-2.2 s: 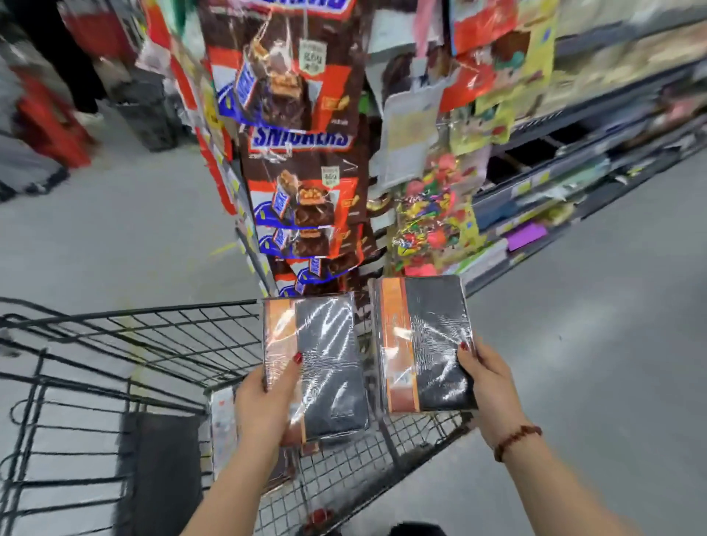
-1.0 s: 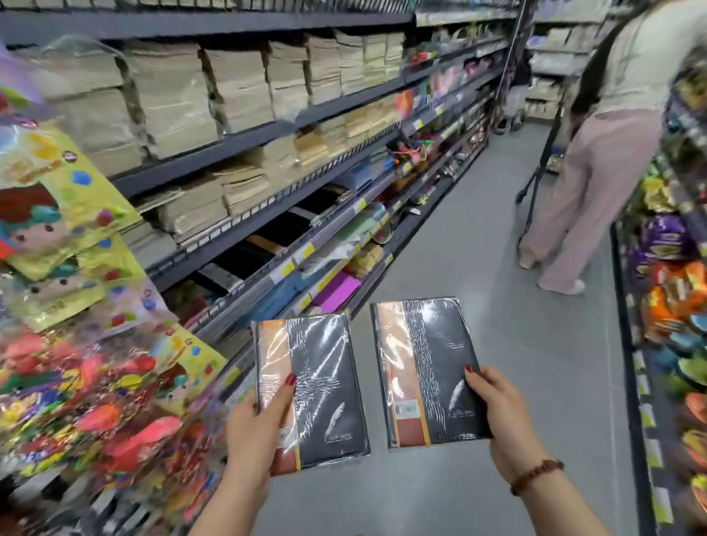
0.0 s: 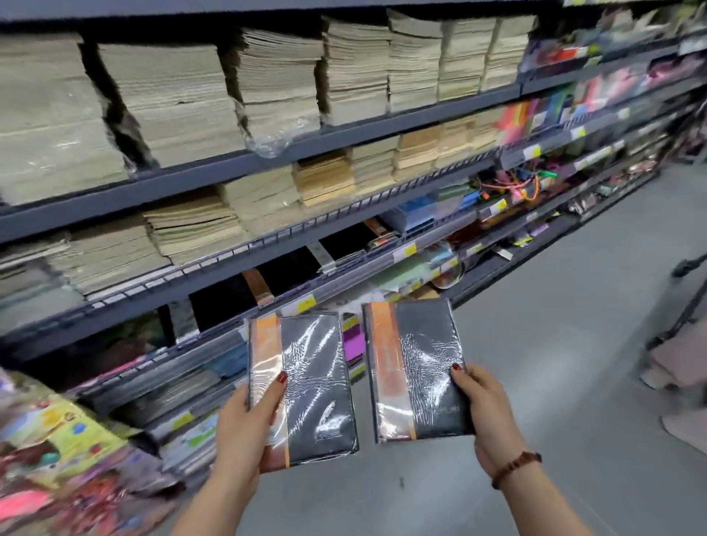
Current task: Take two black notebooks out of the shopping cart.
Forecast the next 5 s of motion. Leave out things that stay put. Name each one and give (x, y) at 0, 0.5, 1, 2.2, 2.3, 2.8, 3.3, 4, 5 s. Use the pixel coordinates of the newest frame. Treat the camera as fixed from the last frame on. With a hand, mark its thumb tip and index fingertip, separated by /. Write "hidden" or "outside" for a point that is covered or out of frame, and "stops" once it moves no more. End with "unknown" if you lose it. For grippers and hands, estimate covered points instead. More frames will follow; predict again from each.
black notebook with orange band: (303, 390) (258, 338) (253, 333) (260, 336) (258, 337) (258, 327) (271, 301) (277, 271) (287, 262)
black notebook with orange band: (418, 370) (353, 313) (312, 289) (284, 276) (281, 273) (281, 273) (291, 270) hidden hidden
left hand: (283, 378)/(281, 390) (240, 338)/(241, 355) (233, 347)/(232, 358) (242, 340)/(244, 359) (240, 345)/(243, 354) (240, 335)/(244, 344) (256, 303)/(257, 309) (270, 284)/(244, 275) (238, 326)/(214, 312)
right hand: (448, 374)/(445, 377) (374, 309)/(368, 311) (326, 283)/(324, 287) (290, 293)/(283, 289) (285, 289)/(279, 286) (285, 286)/(275, 285) (294, 307)/(283, 290) (286, 275)/(281, 260) (274, 298)/(259, 278)

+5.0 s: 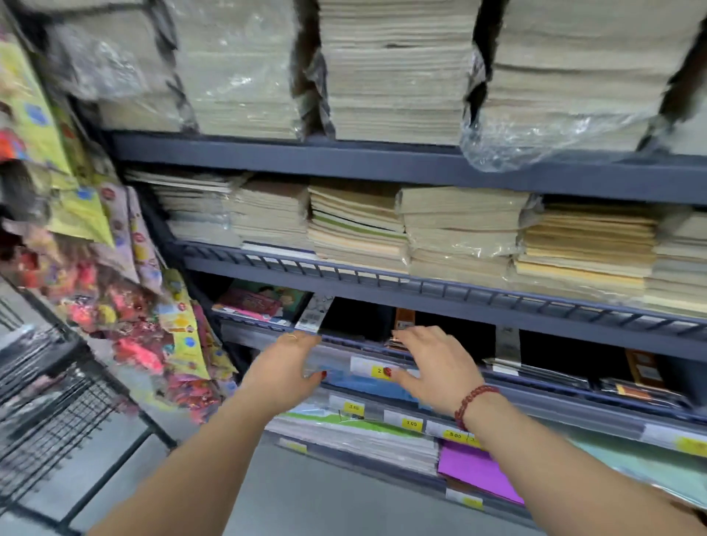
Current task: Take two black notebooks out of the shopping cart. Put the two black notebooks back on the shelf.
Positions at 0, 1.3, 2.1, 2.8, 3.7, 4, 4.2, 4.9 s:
black notebook with orange band: hidden (41, 398) (41, 398) (41, 398) (41, 398) (42, 397) (48, 402) (2, 362)
left hand: (327, 364)/(322, 328) outside outside outside outside/(10, 345) outside/(17, 355) outside/(17, 355) outside
right hand: (385, 364)/(390, 324) outside outside outside (1, 375)/(39, 371) (19, 389)/(60, 404) (26, 398)/(53, 413) outside/(12, 363)

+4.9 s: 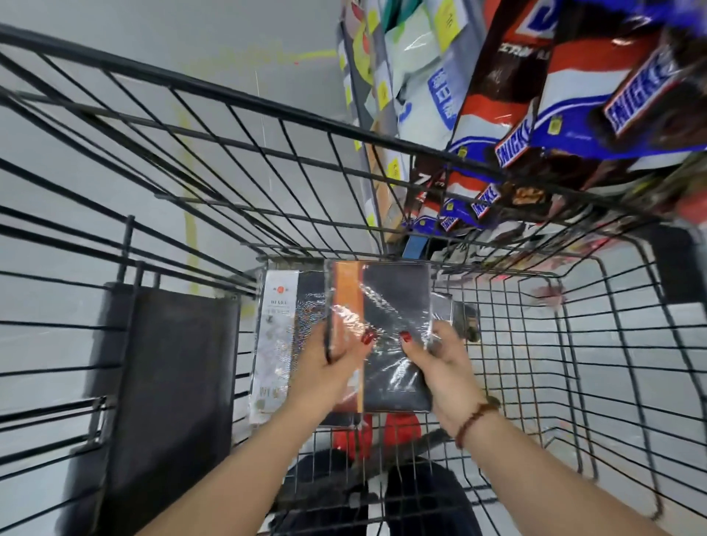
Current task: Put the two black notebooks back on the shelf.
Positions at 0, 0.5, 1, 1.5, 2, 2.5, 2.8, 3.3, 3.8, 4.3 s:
black notebook with orange band: (379, 335) (319, 341) (320, 341) (330, 358) outside hidden hidden outside outside outside
black notebook with orange band: (442, 309) (412, 343) (415, 341) (496, 350) outside hidden hidden hidden outside outside
left hand: (369, 338)/(356, 325) (306, 337)/(290, 331) (311, 332)/(290, 338) (313, 353)/(294, 360) unknown
right hand: (399, 339)/(408, 326) (425, 341)/(451, 343) (413, 351)/(450, 352) (531, 357)/(551, 354) outside unknown

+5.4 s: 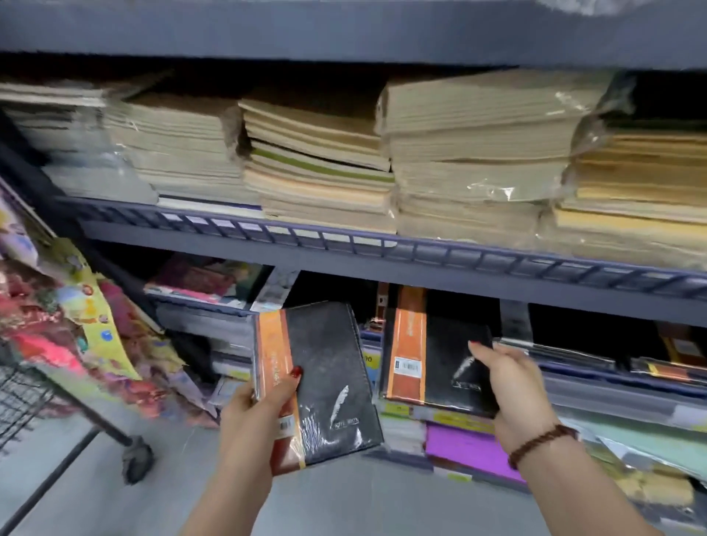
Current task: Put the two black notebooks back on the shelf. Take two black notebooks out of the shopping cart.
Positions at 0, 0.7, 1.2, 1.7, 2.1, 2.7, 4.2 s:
black notebook with orange band: (317, 386) (322, 381) (317, 369) (359, 353) (413, 331) (421, 300) hidden
black notebook with orange band: (440, 351) (424, 327) (422, 304) (434, 310) hidden hidden hidden
left hand: (299, 373)/(292, 376) (310, 367)/(302, 370) (306, 352)/(299, 358) (347, 337)/(339, 339) (394, 360)/(354, 312) (405, 312)/(378, 276) unknown
right hand: (466, 341)/(479, 336) (427, 372)/(431, 333) (423, 324)/(429, 293) (395, 379)/(406, 339) (440, 353)/(458, 329) (437, 311)/(452, 284) unknown

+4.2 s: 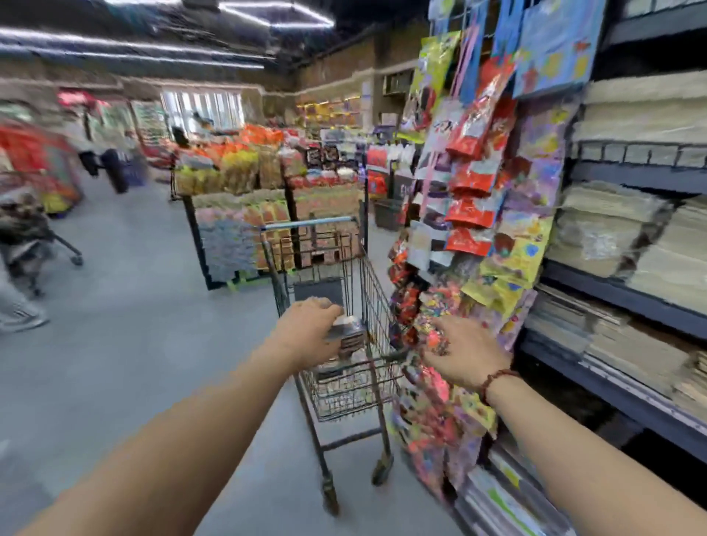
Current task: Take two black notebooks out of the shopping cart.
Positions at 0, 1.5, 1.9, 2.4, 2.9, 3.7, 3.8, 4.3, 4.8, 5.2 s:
black notebook with white band: (344, 335) (344, 335) (344, 335) (344, 335) (344, 335) (339, 343) (340, 347) (350, 362) (347, 363) (344, 366)
black notebook with white band: hidden hidden hidden hidden hidden (343, 302) (343, 302) (336, 317) stops
left hand: (343, 335)/(343, 308) (267, 258)/(273, 246) (283, 262)/(292, 254) (317, 280)/(326, 275) (328, 323)/(340, 315) (330, 331)/(342, 328) (335, 328)/(343, 322) (335, 333)/(337, 327) (338, 331)/(341, 326) (342, 329)/(343, 330)
right hand: (420, 347)/(428, 317) (292, 273)/(303, 265) (304, 275)/(314, 273) (335, 289)/(344, 290) (337, 326)/(351, 332) (339, 338)/(342, 345) (341, 341)/(345, 348) (355, 355)/(363, 366) (351, 356)/(360, 366) (352, 358)/(359, 370)

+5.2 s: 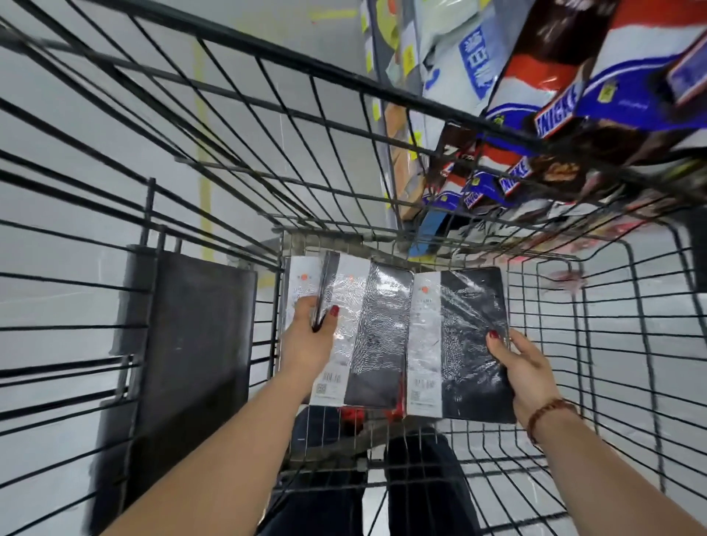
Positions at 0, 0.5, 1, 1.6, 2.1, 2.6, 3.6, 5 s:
black notebook with white band: (460, 345) (584, 409) hidden hidden hidden hidden outside outside
black notebook with white band: (360, 332) (407, 415) hidden hidden hidden hidden outside outside
left hand: (334, 306)/(323, 298) (335, 306)/(335, 288) unknown
right hand: (487, 332)/(498, 320) (653, 404)/(658, 368) unknown

